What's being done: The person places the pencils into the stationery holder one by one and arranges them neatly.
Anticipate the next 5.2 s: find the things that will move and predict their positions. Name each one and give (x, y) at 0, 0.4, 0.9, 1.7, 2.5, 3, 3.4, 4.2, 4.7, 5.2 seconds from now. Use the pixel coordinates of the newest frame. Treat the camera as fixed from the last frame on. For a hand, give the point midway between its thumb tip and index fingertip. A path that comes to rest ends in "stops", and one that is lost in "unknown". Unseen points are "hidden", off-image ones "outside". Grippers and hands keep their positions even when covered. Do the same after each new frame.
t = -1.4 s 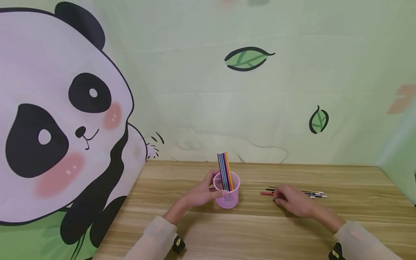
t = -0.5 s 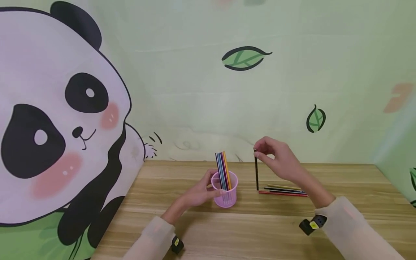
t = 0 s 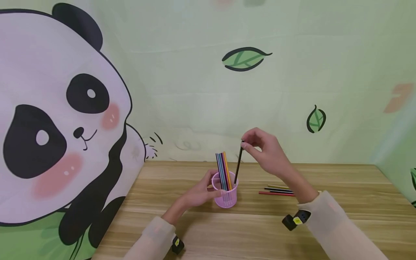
black pencil: (239, 162) (227, 175) (226, 178) (224, 177) hidden hidden hidden hidden hidden hidden
red pencil: (285, 195) (285, 195) (285, 195) (285, 195) (285, 195) (285, 195) (286, 195) (287, 200) (272, 188) (252, 167)
right hand: (237, 142) (226, 153) (220, 161) (222, 170) (253, 181) (254, 189) (254, 191) (253, 190) (250, 166) (248, 146)

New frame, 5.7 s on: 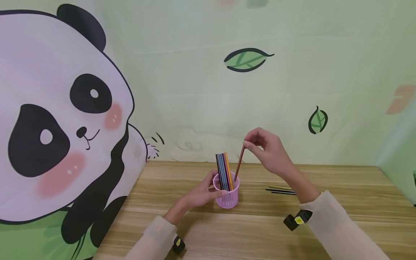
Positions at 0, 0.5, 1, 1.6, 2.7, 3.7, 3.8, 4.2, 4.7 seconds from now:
red pencil: (239, 163) (229, 177) (229, 179) hidden hidden hidden hidden hidden hidden
dark pencil with pale eraser: (294, 194) (294, 194) (294, 194) (294, 194) (294, 194) (301, 199) (301, 199) (300, 201) (290, 194)
right hand: (239, 142) (226, 157) (223, 163) (236, 173) (265, 188) (267, 192) (267, 191) (266, 189) (264, 172)

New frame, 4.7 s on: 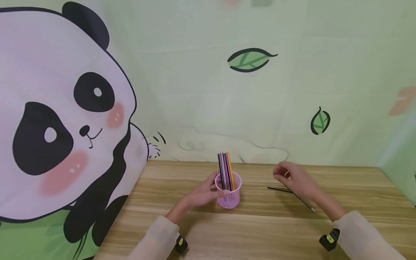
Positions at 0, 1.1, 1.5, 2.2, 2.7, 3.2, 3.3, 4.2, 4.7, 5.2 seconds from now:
dark pencil with pale eraser: (295, 194) (247, 161) (236, 171) (232, 177) hidden hidden hidden hidden hidden hidden
black pencil with white eraser: (291, 191) (291, 191) (291, 191) (291, 191) (291, 191) (291, 191) (291, 191) (297, 192) (299, 198) (293, 195)
right hand: (266, 173) (249, 141) (236, 149) (228, 160) (239, 169) (259, 179) (260, 180) (264, 188) (265, 190) (264, 182)

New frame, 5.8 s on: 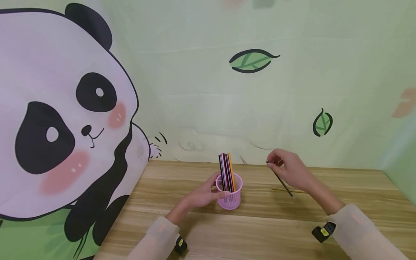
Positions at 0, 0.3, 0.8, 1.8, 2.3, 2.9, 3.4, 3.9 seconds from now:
black pencil with white eraser: (280, 180) (270, 171) (249, 160) (235, 180) (231, 176) hidden hidden hidden
right hand: (260, 161) (258, 152) (248, 143) (231, 161) (232, 166) (256, 171) (267, 181) (269, 186)

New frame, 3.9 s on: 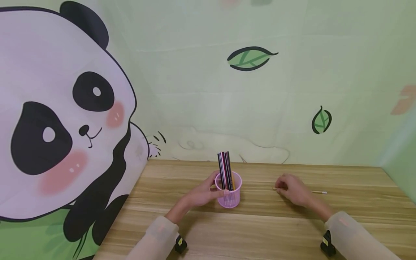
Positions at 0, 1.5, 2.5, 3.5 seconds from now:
golden yellow pencil: (300, 191) (254, 169) (231, 178) (224, 177)
right hand: (269, 184) (249, 149) (224, 162) (234, 174)

